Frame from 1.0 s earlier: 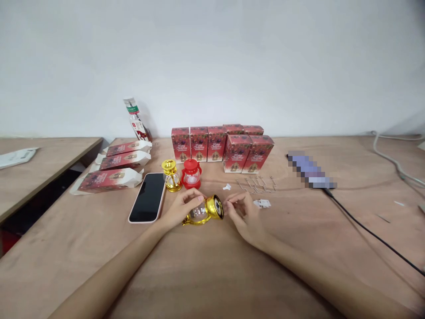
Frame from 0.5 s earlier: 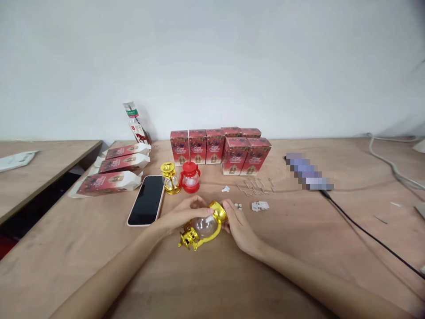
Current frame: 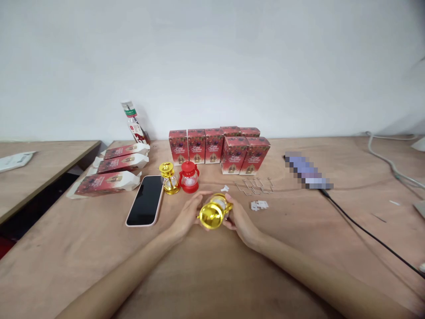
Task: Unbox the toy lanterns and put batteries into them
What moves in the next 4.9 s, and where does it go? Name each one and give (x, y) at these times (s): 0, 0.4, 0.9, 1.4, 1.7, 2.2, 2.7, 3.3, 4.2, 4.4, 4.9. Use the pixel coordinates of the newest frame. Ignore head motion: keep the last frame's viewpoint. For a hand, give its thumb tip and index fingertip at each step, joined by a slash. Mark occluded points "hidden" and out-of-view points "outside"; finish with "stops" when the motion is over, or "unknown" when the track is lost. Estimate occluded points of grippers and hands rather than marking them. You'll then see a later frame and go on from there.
gold toy lantern: (214, 213) (208, 216) (213, 201) (206, 172) stops
red cardboard lantern box: (234, 155) (234, 155) (234, 155) (234, 155) (234, 155) (234, 155) (234, 155) (230, 157) (203, 226) (185, 212) (178, 209)
right hand: (221, 192)/(219, 210) (220, 203)/(218, 223) (228, 190)/(227, 202) (221, 197)/(221, 203) (221, 197)/(221, 203) (221, 198)/(220, 202) (234, 172)/(229, 164) (232, 161)/(229, 149) (247, 204)/(228, 194) (248, 180)/(233, 176) (235, 195)/(221, 196)

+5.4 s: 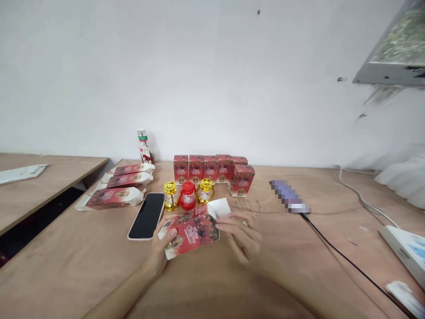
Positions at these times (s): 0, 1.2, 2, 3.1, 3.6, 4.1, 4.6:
red cardboard lantern box: (190, 235) hidden (196, 179) (122, 165) (125, 163) (130, 163) (137, 163)
black toy lantern: hidden (220, 210) (210, 219) (210, 219) (210, 219) (211, 221) (208, 227)
thin wire lantern handle: hidden (231, 214) (219, 218) (219, 218) hidden hidden hidden
right hand: (233, 232)/(217, 231) (231, 188)/(230, 195) (234, 201)/(230, 198) (228, 203)/(228, 205) (221, 217)/(217, 208) (215, 228)/(201, 202) (212, 231)/(204, 215)

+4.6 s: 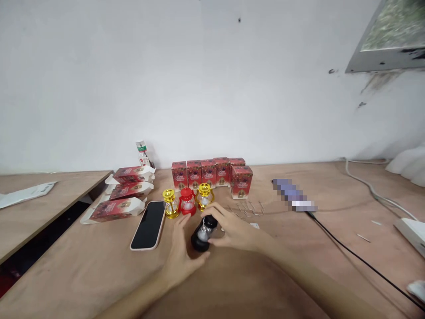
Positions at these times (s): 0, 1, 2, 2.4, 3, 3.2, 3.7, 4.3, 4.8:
black toy lantern: (204, 233) (207, 230) (201, 228) (191, 226) (199, 242) (199, 242) stops
thin wire lantern handle: hidden (226, 215) (263, 209) stops
left hand: (206, 253)/(195, 223) (200, 229)/(196, 226) (194, 226)/(188, 216) (201, 229)/(192, 217) (207, 249)/(211, 232) (208, 249)/(211, 230) (207, 248)/(207, 227) (209, 246)/(208, 230) (210, 248)/(207, 231)
right hand: (210, 237)/(201, 220) (234, 212)/(232, 222) (270, 214)/(269, 219) (265, 219)/(262, 215) (212, 255)/(209, 253) (213, 251)/(210, 253) (228, 210)/(230, 217) (231, 214)/(224, 216) (230, 216)/(221, 214)

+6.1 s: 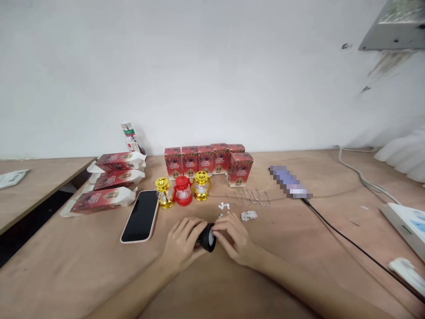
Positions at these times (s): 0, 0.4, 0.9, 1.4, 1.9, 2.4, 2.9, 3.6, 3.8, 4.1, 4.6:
black toy lantern: (201, 236) (202, 239) (200, 234) (200, 237) (197, 233) (196, 232) (195, 232) (209, 222) (210, 220) stops
left hand: (208, 241)/(208, 225) (211, 245)/(209, 229) (208, 240)/(207, 224) (208, 241)/(208, 226) (206, 237)/(204, 222) (205, 237)/(202, 221) (206, 237)/(201, 222) (221, 229)/(216, 215) (221, 225)/(218, 212) stops
right hand: (217, 232)/(212, 232) (217, 239)/(213, 240) (214, 239)/(210, 232) (214, 235)/(212, 236) (229, 212)/(227, 219) (240, 208)/(241, 211) (207, 232)/(208, 236) (223, 226)/(223, 230) (224, 222)/(224, 226) stops

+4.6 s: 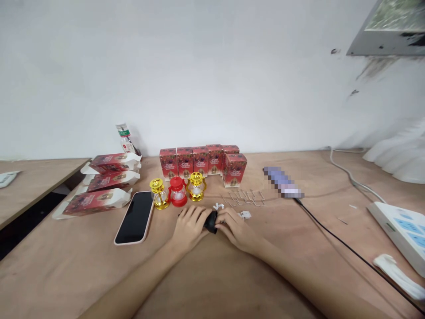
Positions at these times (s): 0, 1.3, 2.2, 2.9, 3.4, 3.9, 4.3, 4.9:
black toy lantern: (204, 220) (201, 219) (199, 217) (195, 216) (213, 178) (214, 174) (210, 178) (220, 191)
left hand: (214, 225)/(211, 212) (211, 223)/(209, 210) (208, 211)/(209, 212) (199, 217)/(202, 213) (219, 182)/(221, 182) (224, 183)/(224, 187) (222, 185)/(222, 190) (235, 170)/(238, 158)
right hand: (218, 225)/(216, 227) (217, 225)/(211, 225) (221, 222)/(218, 223) (224, 226)/(215, 219) (217, 231)/(207, 220) (214, 230)/(208, 223) (215, 230)/(211, 226) (215, 231)/(205, 220)

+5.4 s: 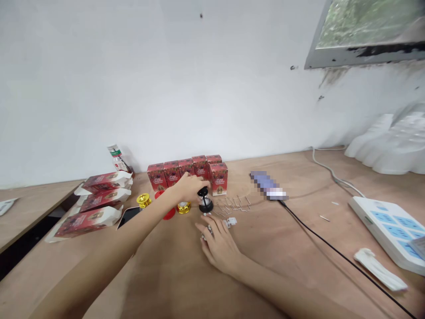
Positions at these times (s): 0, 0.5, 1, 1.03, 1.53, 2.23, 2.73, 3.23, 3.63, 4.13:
black toy lantern: (205, 199) (200, 192) (198, 196) stops
red cardboard lantern box: (218, 179) (218, 179) (218, 179) (218, 179) (218, 179) (218, 183) (233, 183) (193, 235) (178, 244) (165, 241)
left hand: (201, 202)/(206, 191) (200, 190)/(201, 182) (210, 197)/(213, 195) (212, 201)/(215, 201) (225, 215)/(224, 213) (208, 281)/(221, 266) (208, 296)/(218, 266) (172, 256)/(182, 230) (155, 254)/(165, 242) (145, 240)/(160, 237)
right hand: (205, 238)/(195, 227) (222, 215)/(218, 216) (238, 202)/(233, 202) (238, 203)/(233, 202) (239, 201)/(237, 196) (219, 184)/(219, 170) (235, 177)/(243, 165) (212, 228)/(202, 218) (209, 234)/(204, 219) (200, 238)/(194, 233)

